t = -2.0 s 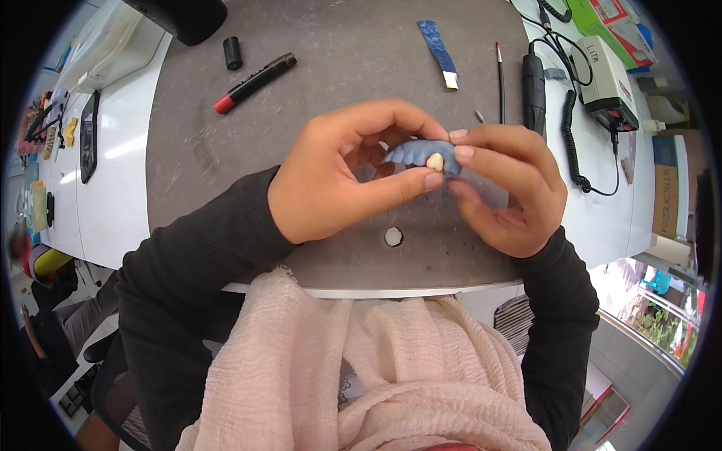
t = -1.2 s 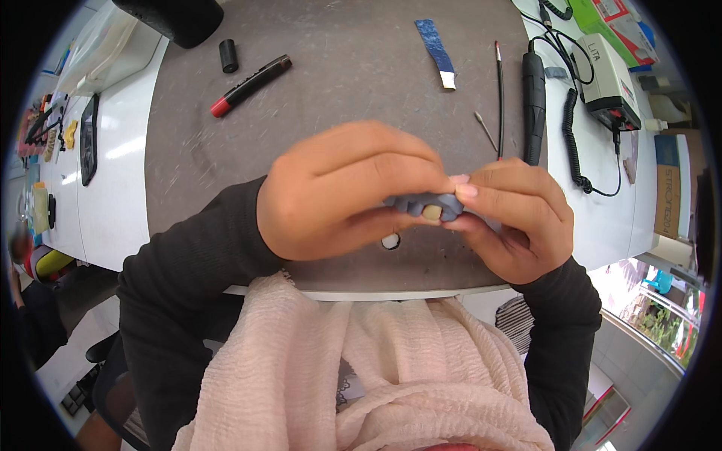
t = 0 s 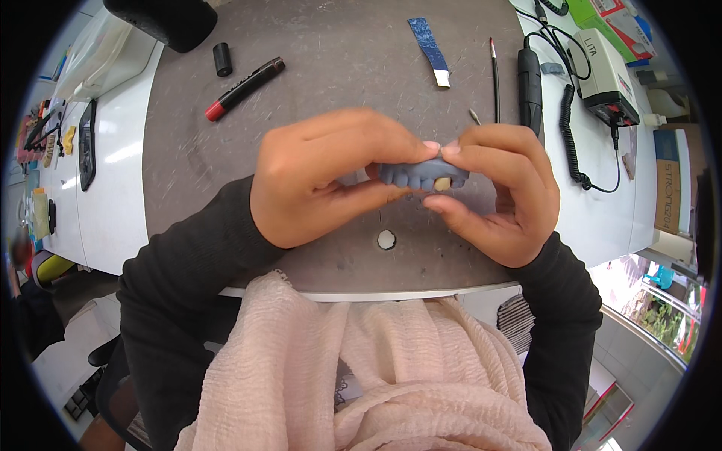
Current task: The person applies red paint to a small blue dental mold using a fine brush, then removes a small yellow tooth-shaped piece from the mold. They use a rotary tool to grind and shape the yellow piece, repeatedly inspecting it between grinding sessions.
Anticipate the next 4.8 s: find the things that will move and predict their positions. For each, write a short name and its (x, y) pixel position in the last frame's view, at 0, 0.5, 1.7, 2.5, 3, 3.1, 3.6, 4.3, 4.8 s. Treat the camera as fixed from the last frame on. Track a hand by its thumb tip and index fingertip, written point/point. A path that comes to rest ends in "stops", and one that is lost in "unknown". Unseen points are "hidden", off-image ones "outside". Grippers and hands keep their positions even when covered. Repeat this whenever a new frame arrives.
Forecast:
blue dental mold: (423, 174) (433, 158) (421, 167) (414, 160) (412, 154) (411, 160) (403, 222) (406, 137) (419, 145)
yellow tooth crown: (442, 184) (454, 164) (431, 158) (428, 149) (425, 158) (426, 166) (421, 222) (421, 141) (425, 155)
left hand: (392, 188)/(424, 148) (395, 177)/(425, 137) (406, 165)/(408, 160) (398, 159)/(391, 155) (413, 174)/(416, 154) (411, 188)/(417, 155) (404, 222)/(415, 190) (387, 154)/(398, 125) (399, 148)/(424, 123)
right hand: (443, 187)/(459, 151) (442, 183)/(454, 145) (443, 183)/(444, 152) (439, 183)/(444, 145) (447, 173)/(448, 149) (451, 173)/(450, 154) (442, 217)/(438, 201) (458, 152)/(455, 125) (447, 176)/(438, 132)

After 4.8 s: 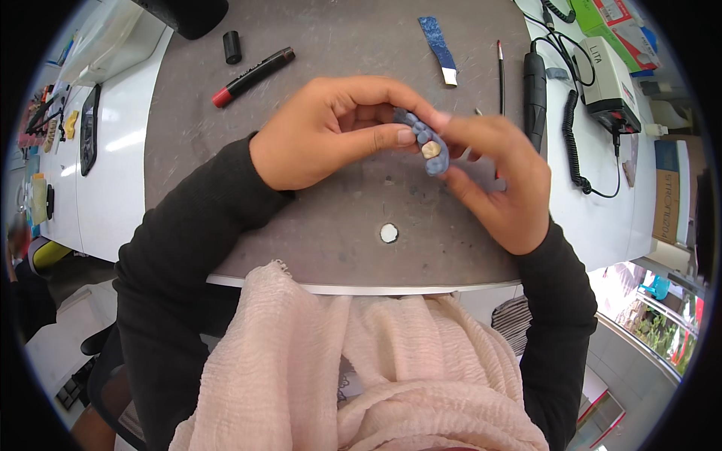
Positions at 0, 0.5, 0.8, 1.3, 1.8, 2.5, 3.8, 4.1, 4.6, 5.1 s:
blue dental mold: (425, 139) (431, 158) (430, 159) (431, 154) (436, 148) (346, 126) (374, 133) stops
yellow tooth crown: (431, 149) (426, 148) (430, 149) (428, 144) (436, 160) (356, 125) (387, 131) stops
left hand: (405, 141)/(431, 118) (432, 167)/(463, 140) (436, 181)/(463, 119) (434, 172)/(462, 122) (425, 193)/(447, 98) (338, 139)/(342, 114) (372, 141)/(364, 128) stops
right hand: (452, 171)/(445, 126) (443, 176)/(457, 145) (451, 176)/(461, 145) (455, 173)/(462, 138) (459, 166)/(454, 122) (429, 232)/(448, 166) (402, 141)/(405, 130) stops

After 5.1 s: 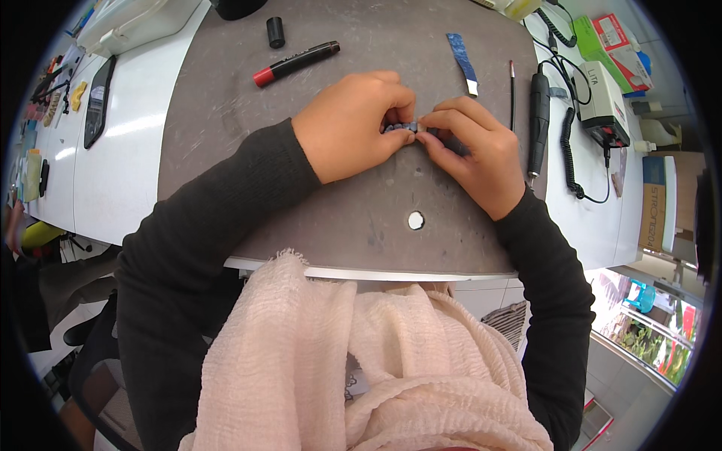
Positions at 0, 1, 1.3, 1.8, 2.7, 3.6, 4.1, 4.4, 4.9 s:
yellow tooth crown: (421, 127) (422, 127) hidden hidden hidden hidden hidden hidden (465, 99)
left hand: (406, 133)/(400, 121) (405, 133)/(400, 120) (407, 134)/(401, 121) (414, 139)/(410, 121) (413, 130)/(405, 119) (422, 136)/(416, 122) (422, 134)/(416, 122) (415, 126)/(408, 115) (408, 132)/(412, 117)
right hand: (434, 138)/(436, 126) (434, 137)/(435, 123) (434, 137)/(434, 124) (431, 134)/(431, 122) (428, 131)/(427, 116) (438, 132)/(439, 117) (443, 131)/(443, 118) (430, 125)/(431, 117) (479, 108)/(461, 96)

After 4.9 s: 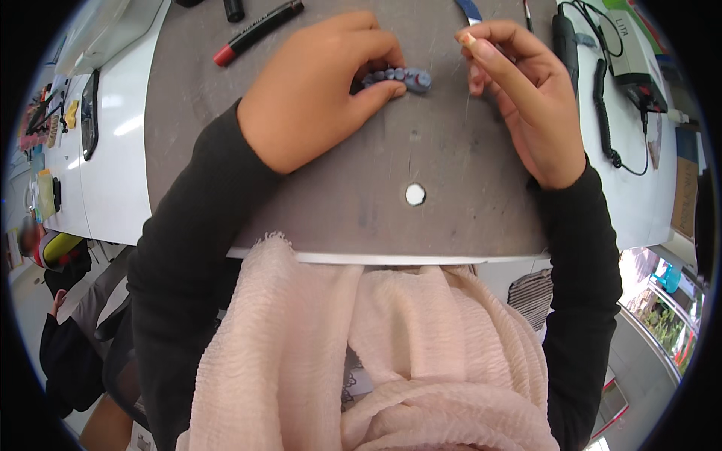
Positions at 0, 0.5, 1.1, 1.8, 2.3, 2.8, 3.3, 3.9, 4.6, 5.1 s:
blue dental mold: (400, 77) (391, 68) (387, 54) (405, 57) (388, 53) (381, 55) hidden hidden hidden hidden
yellow tooth crown: (466, 39) (483, 38) (487, 42) (490, 51) (490, 52) (471, 62) (454, 78) (447, 78) (435, 64) (440, 69)
left hand: (397, 87)/(399, 68) (377, 78)/(389, 50) (373, 65)/(387, 41) (386, 67)/(392, 24) (375, 63)/(381, 35) (415, 84)/(432, 37) (413, 83)/(425, 64) (395, 58)/(405, 44) (424, 78)/(429, 51) (423, 71)/(429, 49)
right hand: (484, 49)/(461, 37) (511, 40)/(469, 40) (510, 45)/(466, 47) (511, 49)/(470, 52) (512, 50)/(471, 53) (497, 60)/(451, 68) (473, 76)/(438, 84) (467, 78)/(433, 85) (537, 43)/(521, 29) (518, 74)/(522, 40)

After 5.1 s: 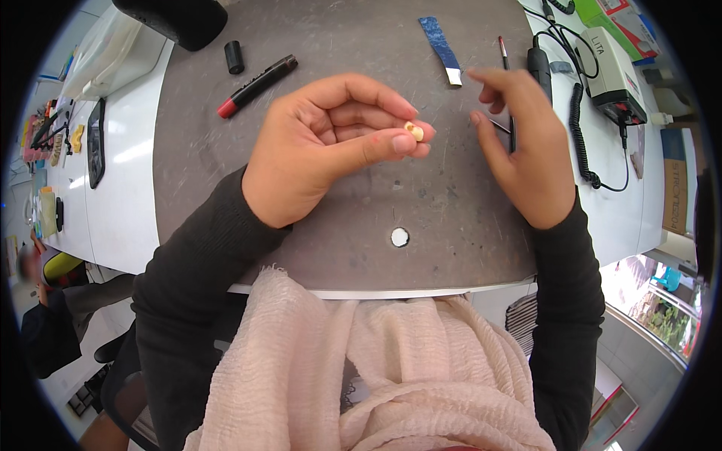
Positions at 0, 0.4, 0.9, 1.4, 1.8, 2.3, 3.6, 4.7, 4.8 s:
yellow tooth crown: (414, 132) (424, 154) (423, 161) (423, 159) (425, 157) stops
black and red fine brush: (505, 61) (505, 61) (505, 61) (505, 61) (505, 61) (505, 61) (562, 161) (563, 142) (569, 137)
left hand: (399, 136)/(405, 113) (407, 167)/(414, 142) (399, 173)/(413, 149) (409, 160)/(417, 142) (412, 163)/(419, 145) (411, 161)/(419, 143) (413, 151)/(430, 140) (413, 160)/(428, 145) (412, 160)/(428, 145)
right hand: (490, 120)/(492, 89) (567, 323)/(585, 149) (605, 320)/(596, 109) (470, 172)/(458, 150) (471, 179)/(454, 165) (497, 137)/(499, 119) (614, 173)/(603, 146) (603, 144)/(588, 115) (603, 139)/(585, 104)

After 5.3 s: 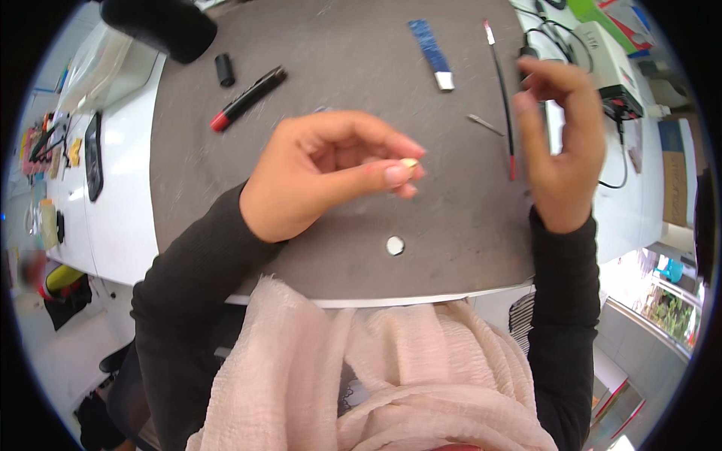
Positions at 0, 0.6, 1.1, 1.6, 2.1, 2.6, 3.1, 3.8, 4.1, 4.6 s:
yellow tooth crown: (408, 165) (395, 160) (409, 167) (414, 170) (416, 175) (415, 171) (402, 155) (393, 153) (393, 151) (400, 154)
thin metal bur: (485, 124) (488, 138) (490, 154) (451, 177) (451, 173) (464, 168) (469, 119) (454, 126) stops
black rotary tool handpiece: (529, 62) (529, 62) (529, 62) (529, 62) (529, 62) (529, 62) (529, 62) (530, 95) (585, 97) (666, 202)
left hand: (395, 172)/(411, 152) (385, 165)/(397, 149) (396, 170)/(416, 155) (402, 178)/(419, 160) (401, 178)/(420, 163) (399, 175)/(418, 160) (390, 156)/(408, 136) (379, 147)/(394, 134) (388, 152)/(403, 129) (396, 157)/(408, 146)
right hand: (528, 97)/(533, 72) (491, 131)/(487, 126) (512, 159)/(504, 134) (473, 186)/(471, 171) (474, 175)/(472, 155) (490, 164)/(485, 142) (475, 128)/(474, 117) (521, 106)/(544, 105) (590, 92)/(563, 82) (668, 148)/(682, 150)

